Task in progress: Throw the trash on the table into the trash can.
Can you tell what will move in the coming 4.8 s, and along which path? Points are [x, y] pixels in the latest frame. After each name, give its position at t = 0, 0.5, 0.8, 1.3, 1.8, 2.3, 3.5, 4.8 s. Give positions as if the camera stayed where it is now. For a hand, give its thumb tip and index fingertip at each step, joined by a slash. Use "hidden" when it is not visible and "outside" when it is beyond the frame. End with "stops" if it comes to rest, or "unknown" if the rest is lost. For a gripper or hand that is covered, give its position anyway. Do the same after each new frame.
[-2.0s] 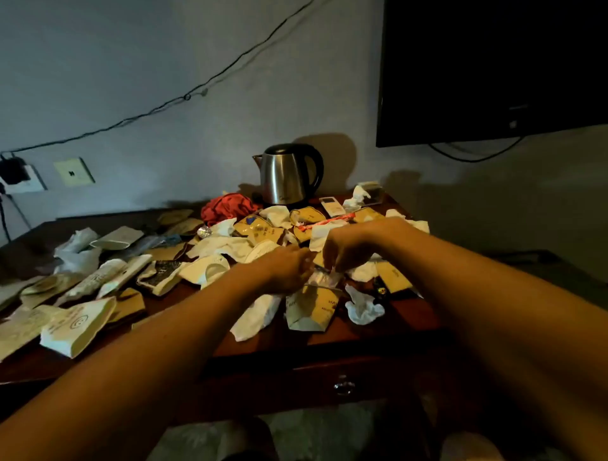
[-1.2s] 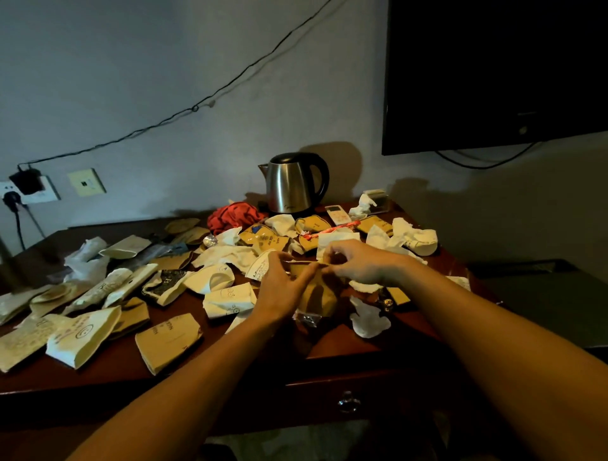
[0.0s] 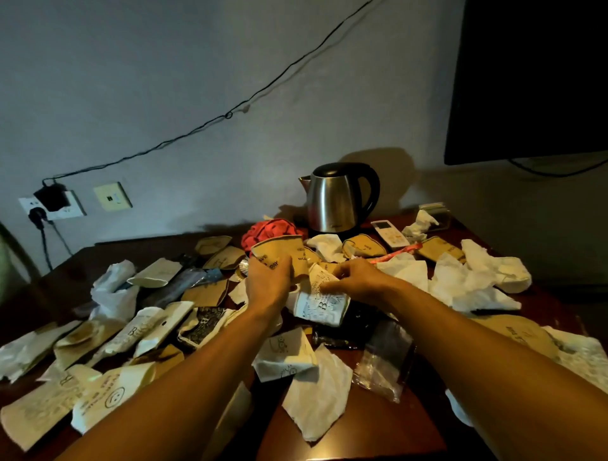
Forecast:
flattened brown paper cup: [282, 255] [315, 241] [414, 253] outside outside outside outside hidden
white paper cup with doodle print: [320, 299] [383, 282] [505, 293] outside outside outside hidden hidden
left hand: [290, 254]/[281, 263] [320, 244]/[320, 251] [415, 252]/[393, 232] [605, 279]/[590, 259] outside outside outside [583, 390]/[564, 332]
right hand: [322, 289]/[327, 285] [397, 269]/[388, 258] [505, 278]/[477, 240] outside outside outside outside outside

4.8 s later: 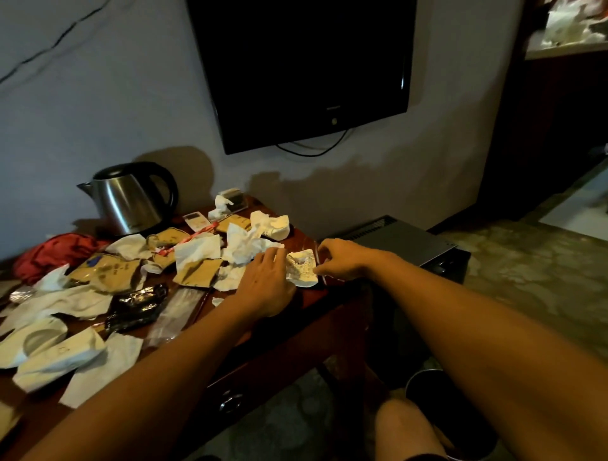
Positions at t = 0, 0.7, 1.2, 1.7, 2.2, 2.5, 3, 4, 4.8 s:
white paper cup with doodle print: [302, 268] [286, 242] [198, 230] [207, 242] [214, 233] [253, 221] [377, 231] [450, 324] [471, 376]
flattened brown paper cup: [274, 270] [274, 270] [267, 275] [261, 278] [282, 230] [324, 241] [405, 255] [459, 393] [440, 431]
left hand: [298, 280]/[289, 249] [268, 229]/[260, 228] [182, 217]/[188, 228] [192, 227]/[194, 236] [212, 230]/[196, 224] [248, 225]/[242, 212] [351, 225]/[353, 220] [425, 322]/[426, 319] [415, 336]/[419, 330]
right hand: [313, 270]/[319, 255] [292, 229]/[291, 226] [273, 280]/[263, 262] [265, 282]/[255, 264] [286, 225]/[282, 210] [330, 229]/[320, 209] [414, 228]/[406, 220] [477, 356]/[475, 343] [475, 362]/[473, 345]

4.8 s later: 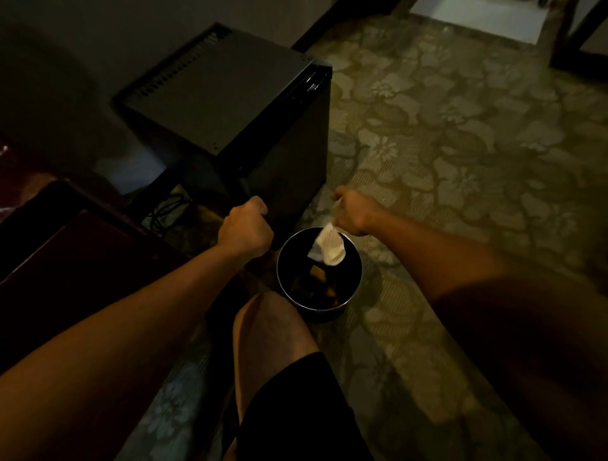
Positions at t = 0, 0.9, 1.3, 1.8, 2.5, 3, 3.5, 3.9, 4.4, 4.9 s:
white paper cup with doodle print: [328, 246] [331, 290] stops
small black plastic wrapper: outside outside outside outside outside outside outside outside outside [36, 143]
left hand: [258, 221]/[266, 208] [236, 144]/[201, 97] [60, 123]/[8, 48] outside outside outside outside outside outside outside
right hand: [334, 223]/[333, 201] [265, 137]/[249, 64] [103, 125]/[73, 13] outside outside outside outside outside outside [35, 93]/[1, 70]

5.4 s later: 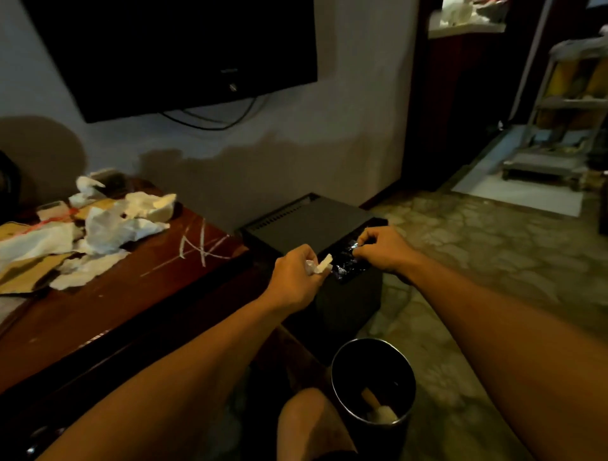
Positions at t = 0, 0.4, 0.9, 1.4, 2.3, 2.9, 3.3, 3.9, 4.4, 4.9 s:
small crumpled white tissue: [319, 265] [336, 308] [350, 340] [386, 388] [386, 388] hidden hidden hidden hidden hidden
small black plastic wrapper: [349, 261] [366, 312] hidden hidden hidden hidden hidden hidden hidden hidden
crumpled white tissue: [106, 229] [106, 229] [106, 229] [106, 229] [106, 229] [106, 229] [106, 229] [106, 224] [115, 201] [95, 214]
left hand: [328, 264]/[316, 265] [341, 302]/[337, 304] [360, 328]/[352, 320] [334, 326]/[337, 317] [340, 250]/[325, 224] [213, 250]/[196, 221] [131, 259]/[119, 235] [99, 231]/[103, 222] [74, 203]/[72, 188] [61, 202]/[60, 204]
right hand: [354, 255]/[356, 252] [372, 311]/[371, 307] [353, 324]/[355, 327] [385, 334]/[384, 321] [339, 248]/[334, 215] [219, 250]/[216, 210] [138, 262]/[134, 229] [113, 239]/[107, 233] [96, 221]/[103, 201] [93, 208]/[87, 208]

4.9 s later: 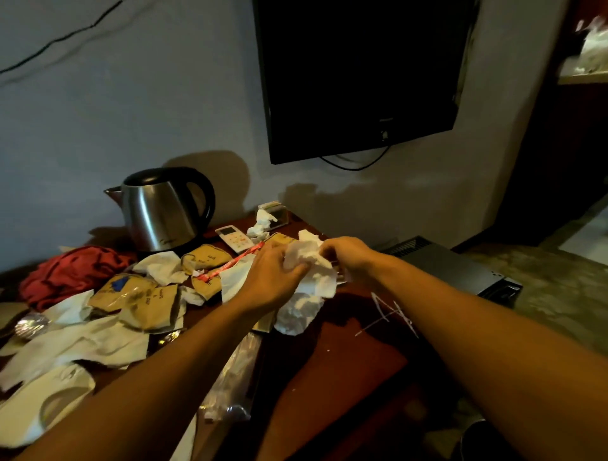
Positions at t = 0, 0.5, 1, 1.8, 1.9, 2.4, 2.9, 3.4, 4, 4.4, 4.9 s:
crumpled white tissue: [307, 261] [242, 281] [260, 277] [254, 277] [254, 277] [249, 276] [289, 258] [389, 253] [510, 293] [513, 341] [504, 398]
flat white tissue: [297, 315] [294, 314] [301, 291] [277, 306] [266, 305] [264, 303] [305, 287] [406, 281] [531, 317] [531, 363] [517, 418]
large wrinkled white tissue: [310, 269] [310, 269] [303, 270] [289, 270] [295, 273] [299, 274] [342, 259] [434, 255] [566, 313] [578, 374] outside
left hand: [309, 257]/[308, 258] [232, 271]/[236, 265] [261, 279]/[266, 267] [265, 285]/[262, 275] [260, 283]/[256, 272] [252, 279]/[249, 270] [291, 257]/[289, 248] [396, 252]/[392, 244] [507, 292]/[501, 286] [515, 338]/[503, 323] [504, 393]/[495, 384]
right hand: [320, 261]/[320, 262] [301, 322]/[296, 314] [306, 284]/[296, 287] [304, 281]/[300, 275] [311, 291]/[303, 265] [315, 265]/[312, 273] [360, 260]/[354, 254] [478, 262]/[452, 254] [597, 319]/[573, 310] [595, 381]/[583, 371] [558, 457]/[558, 456]

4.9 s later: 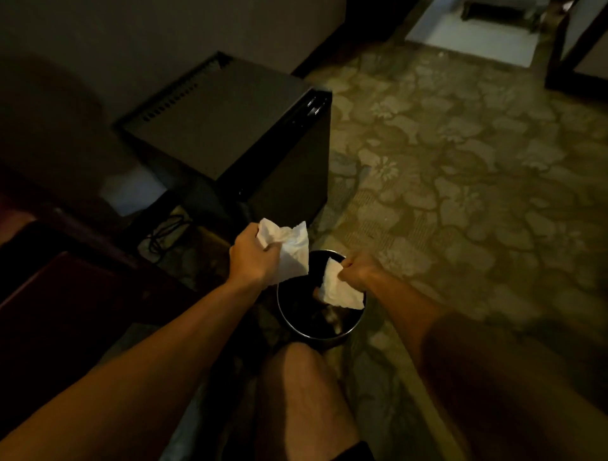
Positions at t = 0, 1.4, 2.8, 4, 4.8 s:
crumpled white tissue: [282, 243] [332, 289] hidden hidden hidden
flat white tissue: [293, 260] [331, 299] hidden hidden hidden
large wrinkled white tissue: [340, 286] [320, 309] hidden hidden hidden
left hand: [275, 242]/[269, 233] [287, 263]/[282, 263] outside outside outside
right hand: [341, 271]/[344, 268] [340, 267]/[342, 268] outside outside outside

